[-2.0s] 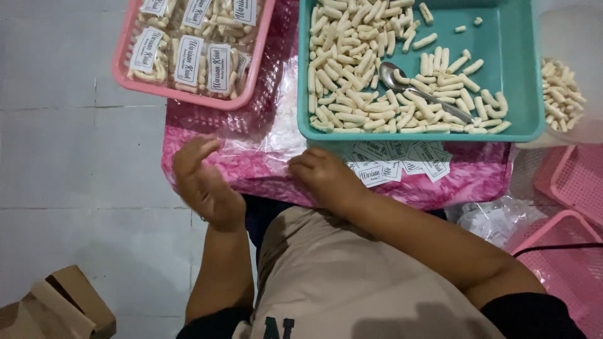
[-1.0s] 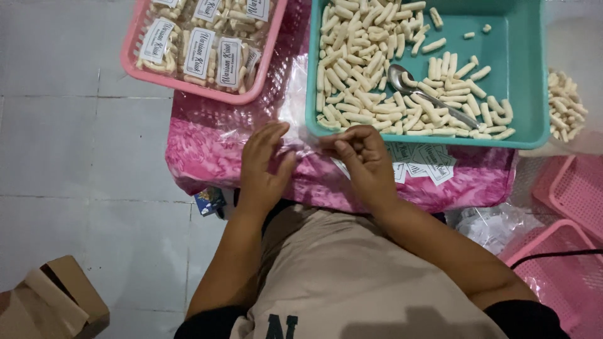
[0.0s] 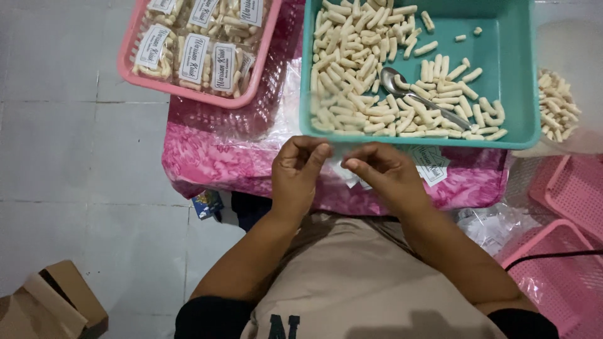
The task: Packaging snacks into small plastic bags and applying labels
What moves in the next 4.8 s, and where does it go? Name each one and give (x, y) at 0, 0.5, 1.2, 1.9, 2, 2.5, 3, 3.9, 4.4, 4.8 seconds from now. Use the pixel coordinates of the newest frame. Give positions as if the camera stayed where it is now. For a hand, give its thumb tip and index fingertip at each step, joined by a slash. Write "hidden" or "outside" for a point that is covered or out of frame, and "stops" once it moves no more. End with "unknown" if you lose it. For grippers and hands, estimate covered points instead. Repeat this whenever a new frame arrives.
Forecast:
small clear plastic bag: (334, 127) (364, 121) (368, 123) (360, 133) (354, 131) (351, 139) (355, 139) (351, 144) (344, 140) (360, 130)
left hand: (327, 148)/(325, 145) (370, 162)/(363, 158) (383, 157)/(373, 165) (362, 151)/(357, 154) (349, 138)/(342, 143) (358, 145)/(355, 150) (365, 152)/(356, 155) (369, 159)/(356, 161) (335, 142)/(332, 87) (324, 126)/(331, 86)
right hand: (350, 167)/(349, 159) (381, 148)/(379, 157) (397, 148)/(383, 163) (410, 151)/(393, 143) (401, 151)/(402, 141) (385, 157)/(385, 144) (388, 162)/(395, 152) (374, 171)/(369, 168) (384, 160)/(371, 157) (388, 162)/(384, 132)

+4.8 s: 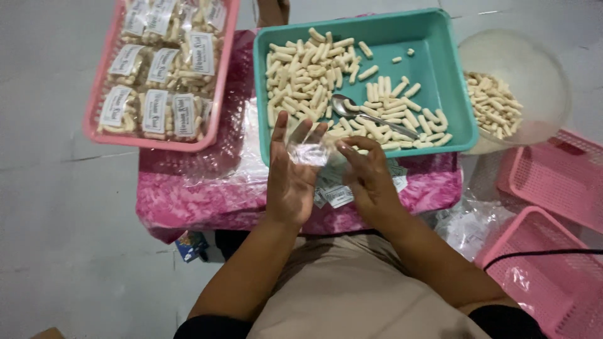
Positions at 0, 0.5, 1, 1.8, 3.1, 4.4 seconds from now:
small clear plastic bag: (316, 149) (322, 168) (308, 159) (279, 145) (287, 133) (294, 122)
metal spoon: (370, 116) (370, 116) (370, 116) (359, 121) (453, 95) (393, 112)
left hand: (278, 150)/(283, 114) (304, 152)/(301, 122) (295, 148)/(287, 118) (250, 120)/(249, 108) (256, 109)/(253, 98) (262, 100)/(263, 91)
right hand: (349, 173)/(337, 147) (328, 183)/(322, 179) (340, 190)/(311, 173) (372, 134)/(376, 128) (464, 80)/(470, 67) (413, 100)/(412, 94)

